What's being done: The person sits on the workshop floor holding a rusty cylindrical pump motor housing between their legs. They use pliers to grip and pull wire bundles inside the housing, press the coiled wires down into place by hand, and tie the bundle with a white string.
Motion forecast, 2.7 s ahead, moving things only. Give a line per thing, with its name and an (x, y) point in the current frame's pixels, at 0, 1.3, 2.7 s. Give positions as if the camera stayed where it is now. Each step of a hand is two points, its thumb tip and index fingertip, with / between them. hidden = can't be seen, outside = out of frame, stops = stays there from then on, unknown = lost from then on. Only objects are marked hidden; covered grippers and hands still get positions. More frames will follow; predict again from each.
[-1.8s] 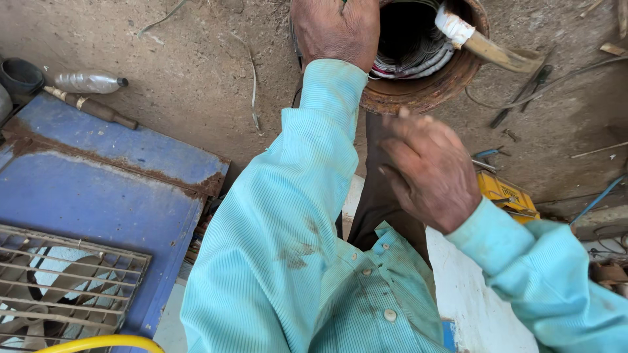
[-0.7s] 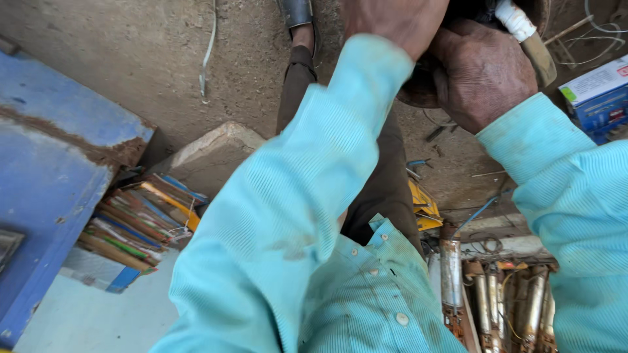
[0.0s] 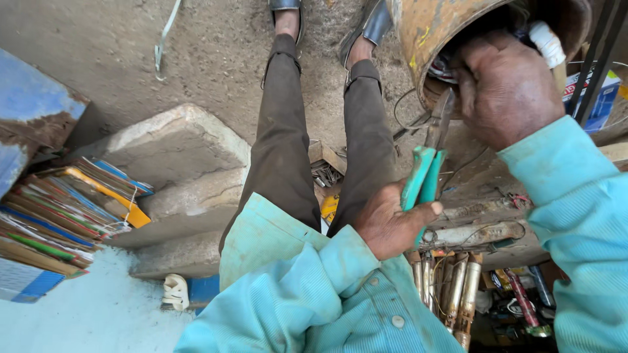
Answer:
green-handled pliers: (429, 162) (456, 150) (445, 143)
left hand: (436, 210)/(429, 210) (475, 194)/(498, 184) (460, 171)/(484, 181)
right hand: (462, 73)/(464, 67) (548, 96)/(554, 83) (527, 145)/(533, 115)

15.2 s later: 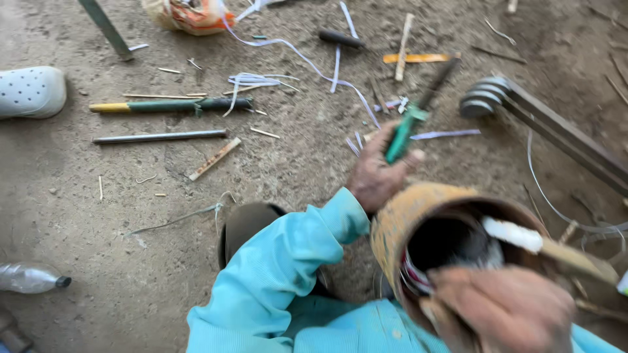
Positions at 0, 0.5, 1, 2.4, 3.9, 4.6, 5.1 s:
rusty cylindrical pump motor housing: (451, 245) (445, 237) (460, 255) (425, 235) (428, 241) (427, 244) (421, 240)
green-handled pliers: (414, 116) (315, 180) (317, 203) stops
left hand: (423, 156)/(414, 125) (329, 192)/(308, 190) (396, 221)/(404, 183) (410, 182)/(428, 163) (361, 248)/(351, 243) (376, 232)/(363, 233) (379, 246)/(361, 247)
right hand: (433, 302)/(449, 296) (409, 285)/(447, 298) (553, 300)/(544, 298) (471, 184)/(458, 172) (469, 191)/(452, 172) (463, 193)/(446, 175) (468, 195)/(451, 177)

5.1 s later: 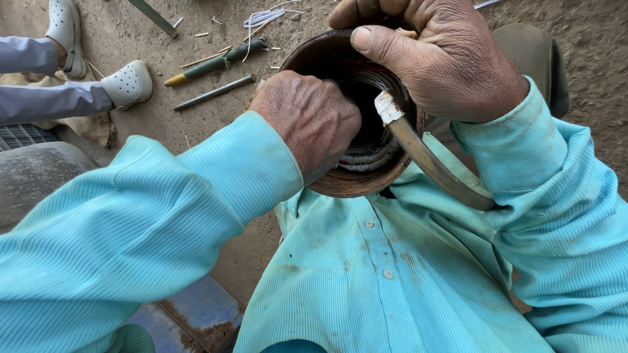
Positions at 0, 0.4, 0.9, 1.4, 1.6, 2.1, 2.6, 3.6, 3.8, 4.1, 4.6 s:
rusty cylindrical pump motor housing: (355, 113) (354, 112) (353, 112) (358, 108) (356, 114) (368, 114) (371, 118) (376, 109) (375, 104) (385, 89) (378, 97)
left hand: (331, 132)/(317, 137) (338, 131)/(323, 133) (278, 61)/(295, 43) (273, 19)/(291, 7) (276, 21)/(292, 7) (263, 38)/(276, 16) (267, 47)/(277, 21) (267, 40)/(290, 17) (271, 44)/(289, 18) (271, 44)/(287, 21) (284, 41)/(290, 21)
right hand: (362, 38)/(339, 22) (361, 38)/(342, 23) (360, 34)/(343, 22) (350, 91)/(324, 46) (343, 100)/(331, 88) (318, 76)/(300, 65) (317, 88)/(296, 71) (305, 66)/(291, 72) (331, 75)/(311, 71) (389, 111)/(386, 85) (366, 103)/(356, 93)

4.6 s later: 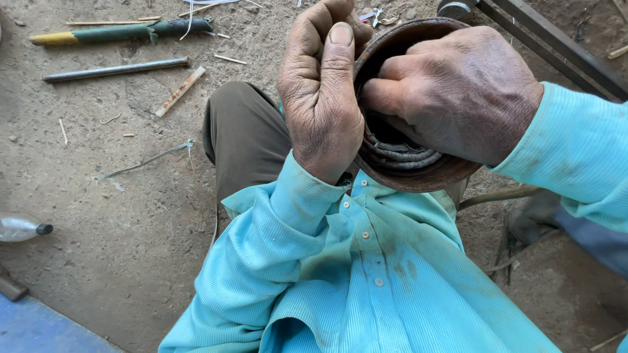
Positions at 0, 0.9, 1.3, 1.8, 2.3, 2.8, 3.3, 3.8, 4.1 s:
rusty cylindrical pump motor housing: (424, 110) (420, 109) (423, 106) (429, 106) (427, 108) (437, 106) (441, 109) (439, 96) (416, 96)
left hand: (339, 33)/(351, 14) (335, 40)/(345, 20) (338, 39)/(350, 20) (347, 38)/(356, 16) (345, 43)/(356, 23) (352, 38)/(362, 19) (356, 42)/(371, 19) (388, 27)/(394, 17) (387, 51)/(386, 34)
right hand: (398, 114)/(389, 103) (385, 130)/(367, 111) (394, 133)/(378, 102) (394, 140)/(378, 109) (385, 121)/(401, 106) (375, 123)/(388, 97) (374, 132)/(388, 100) (393, 119)/(398, 84) (399, 107)/(396, 75)

